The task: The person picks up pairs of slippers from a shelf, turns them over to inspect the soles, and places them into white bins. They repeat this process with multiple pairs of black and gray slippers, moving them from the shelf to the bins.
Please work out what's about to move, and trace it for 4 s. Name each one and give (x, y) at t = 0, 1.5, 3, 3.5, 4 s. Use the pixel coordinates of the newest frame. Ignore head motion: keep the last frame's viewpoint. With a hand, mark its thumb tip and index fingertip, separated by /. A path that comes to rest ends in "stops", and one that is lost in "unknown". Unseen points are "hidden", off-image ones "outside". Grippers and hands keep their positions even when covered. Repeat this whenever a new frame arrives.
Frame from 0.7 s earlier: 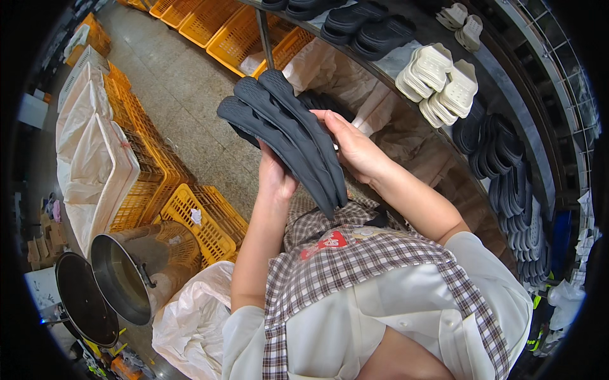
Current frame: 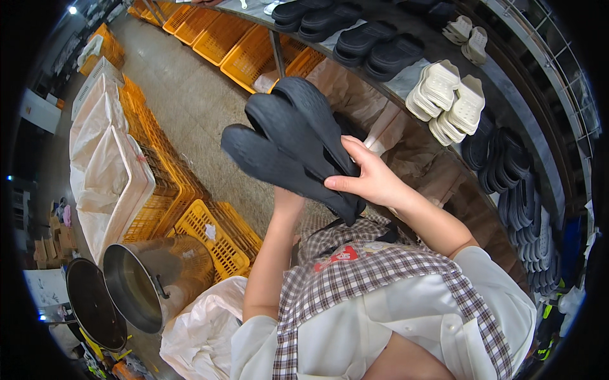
stack of black slippers: (293, 144) (317, 182) (485, 133) (484, 138) (482, 166)
left hand: (307, 163)/(298, 145) (302, 183)/(318, 173) (337, 168)/(333, 155) (354, 167)/(352, 158) (346, 163)/(342, 161)
right hand: (327, 186)/(328, 144) (360, 186)/(341, 171) (498, 120)/(494, 125) (495, 122)/(499, 123) (483, 60)/(485, 64)

